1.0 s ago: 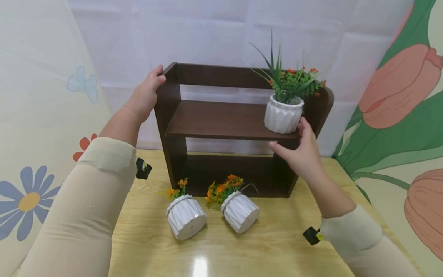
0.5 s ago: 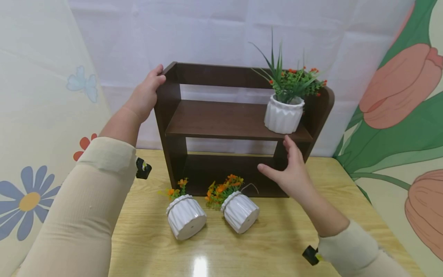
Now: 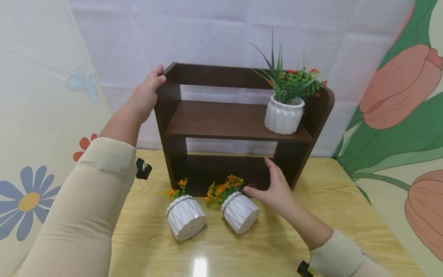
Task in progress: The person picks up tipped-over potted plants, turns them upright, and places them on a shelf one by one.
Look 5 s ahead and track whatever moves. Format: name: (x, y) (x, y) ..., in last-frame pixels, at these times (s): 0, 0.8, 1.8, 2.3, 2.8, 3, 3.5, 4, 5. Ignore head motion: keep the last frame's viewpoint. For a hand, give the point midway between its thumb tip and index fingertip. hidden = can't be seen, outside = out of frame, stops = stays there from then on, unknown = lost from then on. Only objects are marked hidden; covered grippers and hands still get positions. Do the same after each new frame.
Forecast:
white pot with bushy yellow and orange flowers: (237, 207) (237, 207) (234, 207) (233, 206) (234, 206) (235, 206) (239, 207) (244, 210) (253, 214)
right hand: (248, 172) (234, 190) (224, 203) (224, 206) (225, 205) (226, 205) (233, 207) (239, 210) (249, 217)

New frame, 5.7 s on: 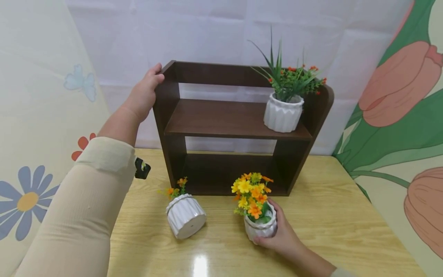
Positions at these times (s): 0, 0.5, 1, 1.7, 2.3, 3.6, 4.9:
white pot with bushy yellow and orange flowers: (259, 215) (260, 216) (260, 216) (256, 206) (254, 190) (245, 140) (239, 104)

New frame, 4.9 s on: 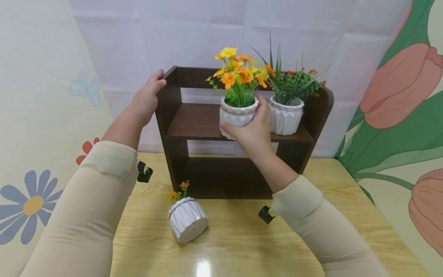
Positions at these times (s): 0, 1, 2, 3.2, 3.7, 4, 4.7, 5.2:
right hand: (232, 108) (231, 103) (230, 104) (236, 108) (234, 119) (229, 129) (210, 158) (198, 179)

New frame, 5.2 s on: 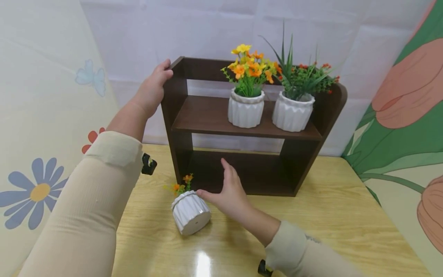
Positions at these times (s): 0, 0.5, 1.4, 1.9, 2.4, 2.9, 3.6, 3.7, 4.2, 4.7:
white pot with sparse yellow and orange flowers: (190, 209) (190, 209) (187, 208) (187, 208) (189, 208) (193, 209) (198, 208) (199, 208) (204, 208) (209, 208)
right hand: (202, 174) (189, 189) (176, 202) (179, 204) (181, 204) (185, 207) (193, 207) (194, 207) (202, 206) (207, 206)

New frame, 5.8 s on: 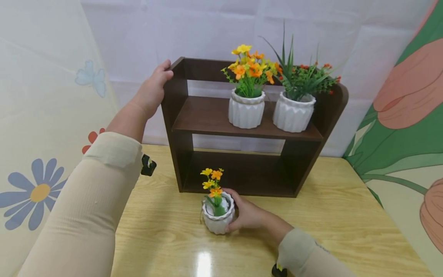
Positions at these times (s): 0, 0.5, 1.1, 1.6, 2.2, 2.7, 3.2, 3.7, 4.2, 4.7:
white pot with sparse yellow and orange flowers: (218, 209) (219, 210) (219, 210) (220, 210) (217, 209) (215, 200) (212, 185) (212, 166) (209, 147) (204, 135)
right hand: (216, 208) (216, 210) (216, 209) (213, 209) (210, 208) (208, 199) (205, 185) (206, 166) (203, 148) (198, 134)

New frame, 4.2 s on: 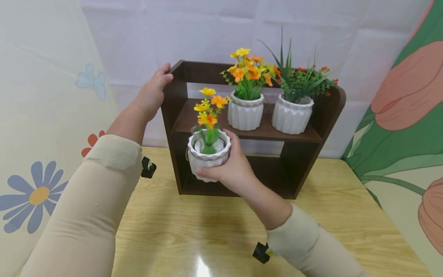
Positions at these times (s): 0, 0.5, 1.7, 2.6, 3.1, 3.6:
white pot with sparse yellow and orange flowers: (209, 149) (204, 137) (201, 107) (200, 101) stops
right hand: (202, 150) (197, 136) (194, 105) (193, 99) stops

